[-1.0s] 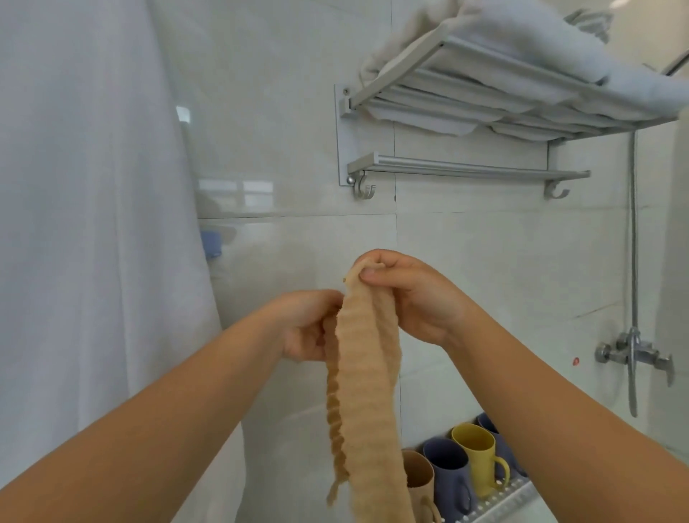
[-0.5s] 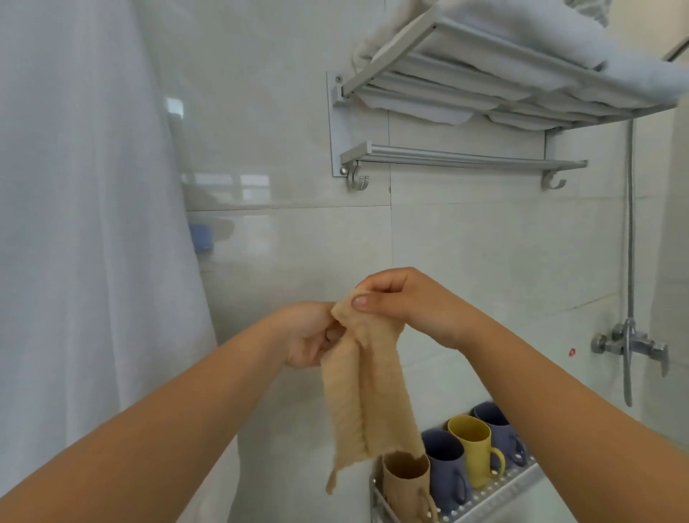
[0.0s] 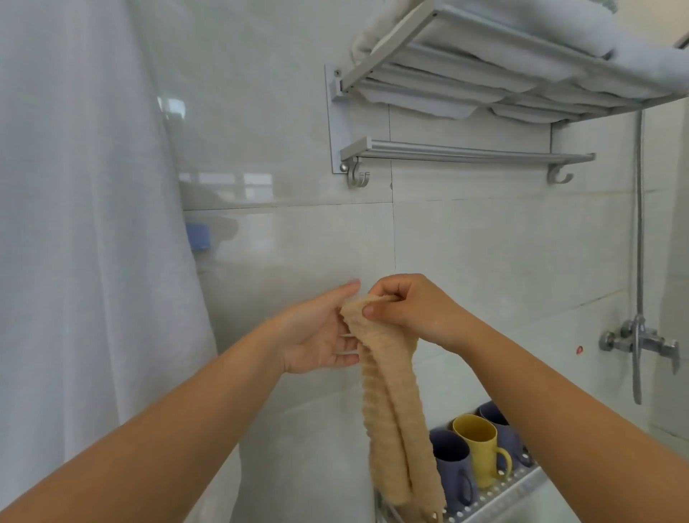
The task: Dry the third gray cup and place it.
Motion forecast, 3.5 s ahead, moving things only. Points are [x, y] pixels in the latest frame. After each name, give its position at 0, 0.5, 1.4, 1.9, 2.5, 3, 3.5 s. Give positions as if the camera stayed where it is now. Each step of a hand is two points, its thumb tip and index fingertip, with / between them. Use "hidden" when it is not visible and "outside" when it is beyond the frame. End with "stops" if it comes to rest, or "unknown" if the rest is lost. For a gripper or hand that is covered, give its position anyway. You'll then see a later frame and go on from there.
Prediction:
beige ribbed cloth: [394, 399] [363, 389] [369, 367] [398, 327] [427, 250] [421, 158] [412, 169]
left hand: [364, 285]/[381, 317] [354, 307]/[327, 319] [332, 280]/[341, 286] [378, 291]/[367, 304] [402, 210]/[402, 204] [383, 106]/[384, 96] [384, 125]/[375, 133]
right hand: [358, 309]/[360, 312] [381, 311]/[375, 324] [382, 336]/[361, 336] [397, 286]/[378, 266] [449, 230]/[440, 219] [451, 124]/[461, 104] [430, 127]/[421, 142]

